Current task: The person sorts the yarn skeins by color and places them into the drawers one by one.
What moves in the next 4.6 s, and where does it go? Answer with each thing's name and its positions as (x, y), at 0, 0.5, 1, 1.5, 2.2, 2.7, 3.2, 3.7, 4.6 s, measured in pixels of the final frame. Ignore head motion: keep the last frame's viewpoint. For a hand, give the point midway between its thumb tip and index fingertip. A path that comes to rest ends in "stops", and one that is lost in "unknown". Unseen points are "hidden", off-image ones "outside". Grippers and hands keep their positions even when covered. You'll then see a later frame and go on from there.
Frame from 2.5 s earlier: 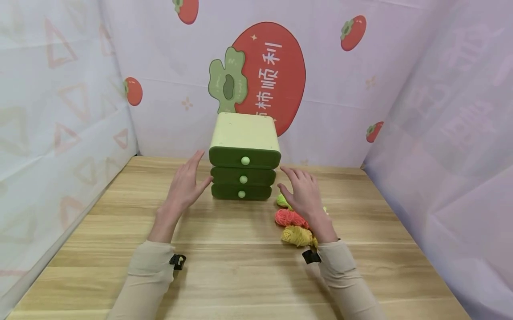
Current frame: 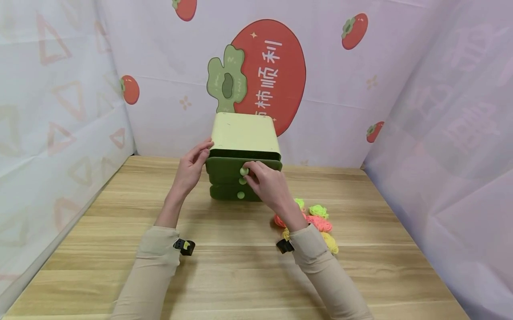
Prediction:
green top drawer with round knob: (244, 167) (245, 174) (245, 183) stops
right hand: (244, 173) (245, 181) (245, 192) (246, 193) (260, 187) (290, 170) (296, 169) (294, 174) (290, 186)

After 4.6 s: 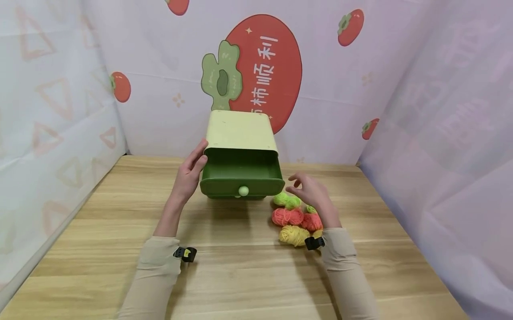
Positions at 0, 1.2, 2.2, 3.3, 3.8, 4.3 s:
long neon green yarn skein: (287, 200) (287, 202) (292, 192) (290, 160) (269, 153) (243, 152)
right hand: (287, 185) (290, 202) (294, 192) (297, 163) (276, 156) (252, 155)

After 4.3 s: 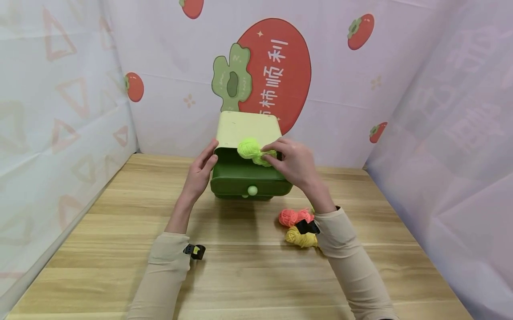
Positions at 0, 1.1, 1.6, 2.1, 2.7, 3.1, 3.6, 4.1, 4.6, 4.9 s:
long neon green yarn skein: (255, 152) (240, 162) (239, 171) (246, 175) stops
right hand: (262, 156) (245, 165) (244, 168) (250, 164) (266, 160) (274, 159) (288, 162) (299, 170) (306, 176) (310, 178)

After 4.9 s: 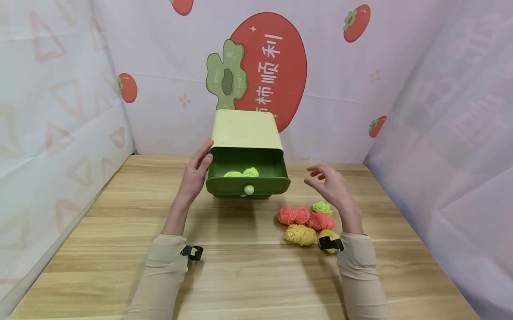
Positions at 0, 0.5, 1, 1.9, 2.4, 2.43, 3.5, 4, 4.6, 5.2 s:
small neon green yarn skein: (322, 208) (322, 208) (322, 208) (322, 208) (324, 209) (324, 209) (320, 191) (312, 176) (290, 162) (269, 163)
right hand: (307, 175) (310, 178) (313, 185) (319, 202) (321, 208) (321, 208) (318, 188) (312, 174) (291, 163) (269, 164)

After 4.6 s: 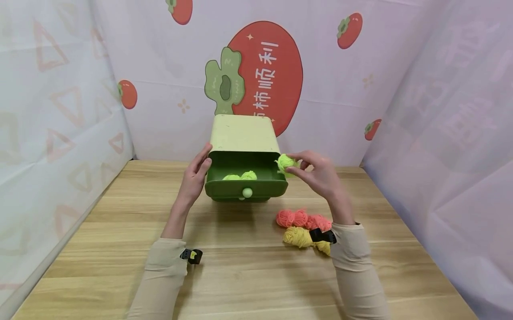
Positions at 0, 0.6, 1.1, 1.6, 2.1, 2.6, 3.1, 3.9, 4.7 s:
green top drawer with round knob: (246, 187) (246, 187) (246, 187) (246, 187) (246, 187) (246, 187) (243, 186) (242, 178) (243, 162)
small neon green yarn skein: (286, 164) (267, 166) (261, 172) (260, 172) (260, 172) (260, 172) (260, 172) (260, 172) hidden
right hand: (288, 165) (266, 167) (265, 166) (258, 171) (240, 189) (235, 199) (242, 195) (244, 184) (241, 167)

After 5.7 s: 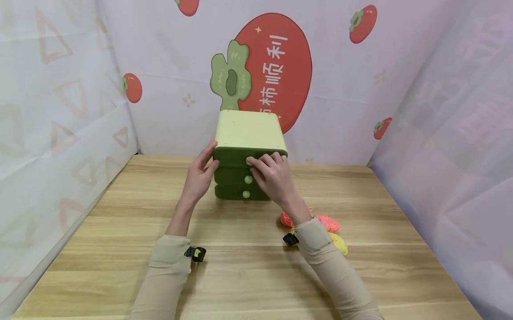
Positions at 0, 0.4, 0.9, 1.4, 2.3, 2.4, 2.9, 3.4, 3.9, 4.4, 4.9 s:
green middle drawer with round knob: (247, 177) (247, 177) (247, 177) (247, 181) (248, 189) (249, 190) (248, 195) stops
right hand: (248, 165) (247, 179) (248, 180) (248, 185) (250, 195) (249, 197) (248, 202) (249, 204) (250, 204) (259, 205) (273, 205)

